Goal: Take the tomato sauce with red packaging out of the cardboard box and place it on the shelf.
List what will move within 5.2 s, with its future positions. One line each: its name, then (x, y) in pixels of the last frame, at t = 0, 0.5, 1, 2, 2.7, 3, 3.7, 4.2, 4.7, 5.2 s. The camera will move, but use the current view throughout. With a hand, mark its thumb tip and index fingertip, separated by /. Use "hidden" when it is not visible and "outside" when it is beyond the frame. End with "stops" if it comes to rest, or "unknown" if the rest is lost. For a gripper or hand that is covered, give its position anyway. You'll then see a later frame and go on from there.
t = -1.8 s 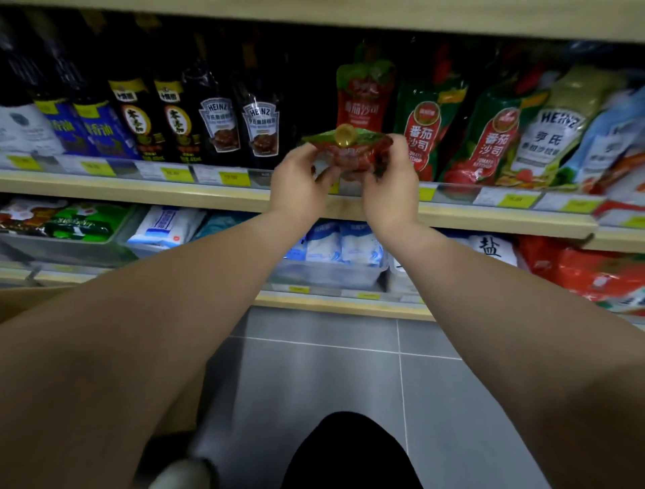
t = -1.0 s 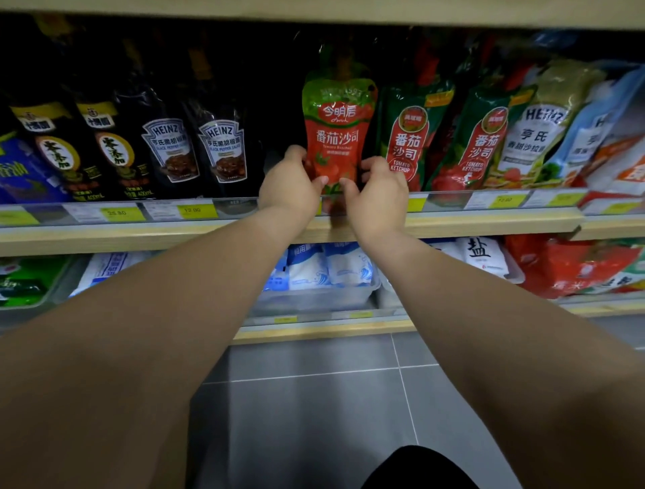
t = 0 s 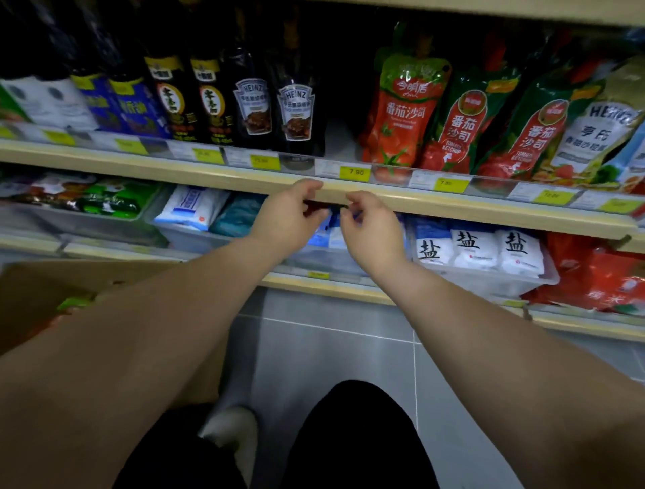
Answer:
red tomato sauce pouch with green top: hidden (53, 325) (53, 325) (51, 335) (106, 291) (161, 276) (333, 151) (366, 111) (359, 84) (352, 98)
left hand: (324, 210)/(319, 182) (143, 293)/(141, 271) (17, 328)/(24, 319) (56, 332)/(59, 342) (109, 302)/(108, 293) (164, 297)/(156, 282) (329, 182)/(311, 151) (348, 132)/(340, 100) (350, 114)/(339, 69) (338, 138)/(330, 108)
right hand: (344, 208)/(347, 196) (167, 283)/(171, 270) (58, 326)/(65, 322) (48, 357)/(63, 354) (122, 327)/(135, 307) (185, 318)/(198, 290) (349, 201)/(358, 169) (359, 150)/(375, 146) (356, 134)/(370, 132) (363, 142)/(369, 134)

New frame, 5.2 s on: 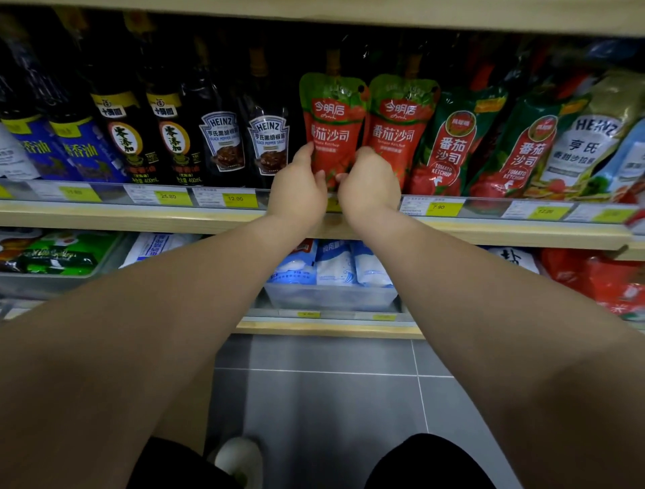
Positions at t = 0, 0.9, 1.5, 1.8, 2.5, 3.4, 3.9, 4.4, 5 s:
red tomato sauce pouch with green top: (333, 126) (328, 125) (321, 117) (321, 119) (322, 125) stops
red tomato sauce pouch with green top: hidden hidden hidden hidden hidden (11, 474) (24, 471) (14, 425) (117, 321)
left hand: (321, 169)/(308, 137) (311, 178)/(309, 134) (308, 180)/(311, 133) (309, 180)/(312, 139) (167, 331)/(168, 304) (19, 461)/(17, 464) (27, 459)/(32, 475) (28, 429)/(32, 416) (121, 380)/(108, 341)
right hand: (347, 171)/(353, 162) (341, 186)/(336, 171) (333, 181)/(332, 168) (337, 177)/(331, 160) (202, 313)/(196, 303) outside/(49, 488) outside (15, 462)/(35, 440) (150, 384)/(167, 341)

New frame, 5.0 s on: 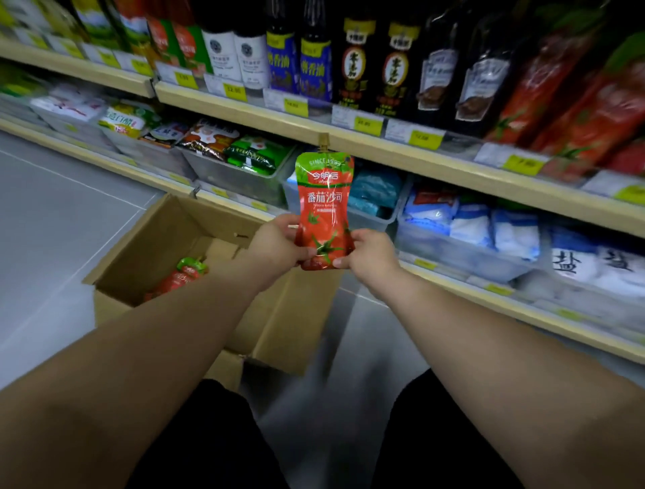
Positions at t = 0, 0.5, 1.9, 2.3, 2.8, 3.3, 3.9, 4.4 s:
red tomato sauce pouch with green top: (324, 210) (480, 142) (536, 82) (530, 78) (529, 71) (528, 80) stops
left hand: (317, 253)/(309, 224) (493, 164)/(476, 146) (501, 133)/(514, 106) (510, 124)/(505, 106) (496, 134)/(513, 97) (492, 156)/(504, 131) (315, 230)/(320, 211) (185, 271)/(187, 256)
right hand: (328, 264)/(338, 239) (513, 184)/(518, 160) (528, 142)/(518, 139) (520, 138)/(513, 133) (508, 134)/(509, 123) (526, 168)/(522, 152) (341, 232)/(338, 218) (214, 270)/(216, 264)

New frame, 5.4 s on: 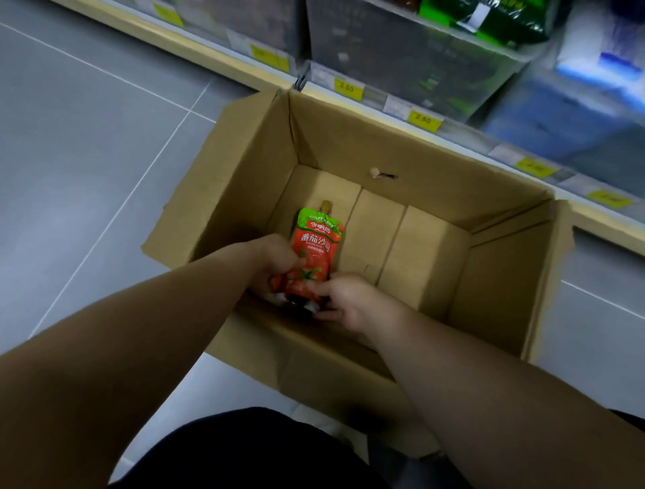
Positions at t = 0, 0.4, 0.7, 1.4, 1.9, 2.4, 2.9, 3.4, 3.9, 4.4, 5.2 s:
red tomato sauce pouch with green top: (311, 257) (404, 220) (600, 194) hidden hidden hidden hidden hidden hidden hidden hidden
left hand: (306, 263)/(300, 268) (399, 251)/(380, 214) (575, 247)/(560, 204) unknown
right hand: (303, 287)/(311, 280) (396, 273)/(408, 242) (566, 276)/(561, 224) unknown

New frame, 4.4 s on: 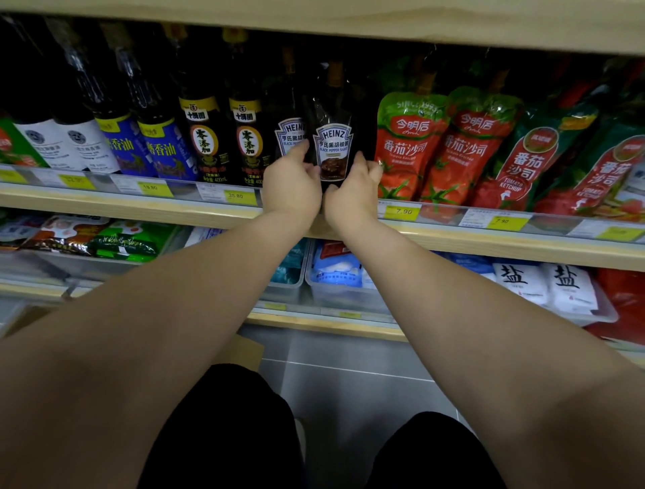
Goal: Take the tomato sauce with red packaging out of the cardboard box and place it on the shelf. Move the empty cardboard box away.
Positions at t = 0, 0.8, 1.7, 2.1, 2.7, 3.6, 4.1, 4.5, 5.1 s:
open brown cardboard box: (234, 355) (234, 355) (60, 446) (88, 436) (74, 456) hidden hidden hidden hidden
left hand: (311, 162)/(306, 135) (294, 223)/(280, 194) (29, 437)/outside (55, 482)/outside outside unknown
right hand: (334, 186)/(358, 151) (334, 234)/(332, 210) (177, 351)/(172, 311) (187, 349)/(198, 322) (180, 361)/(189, 344) outside unknown

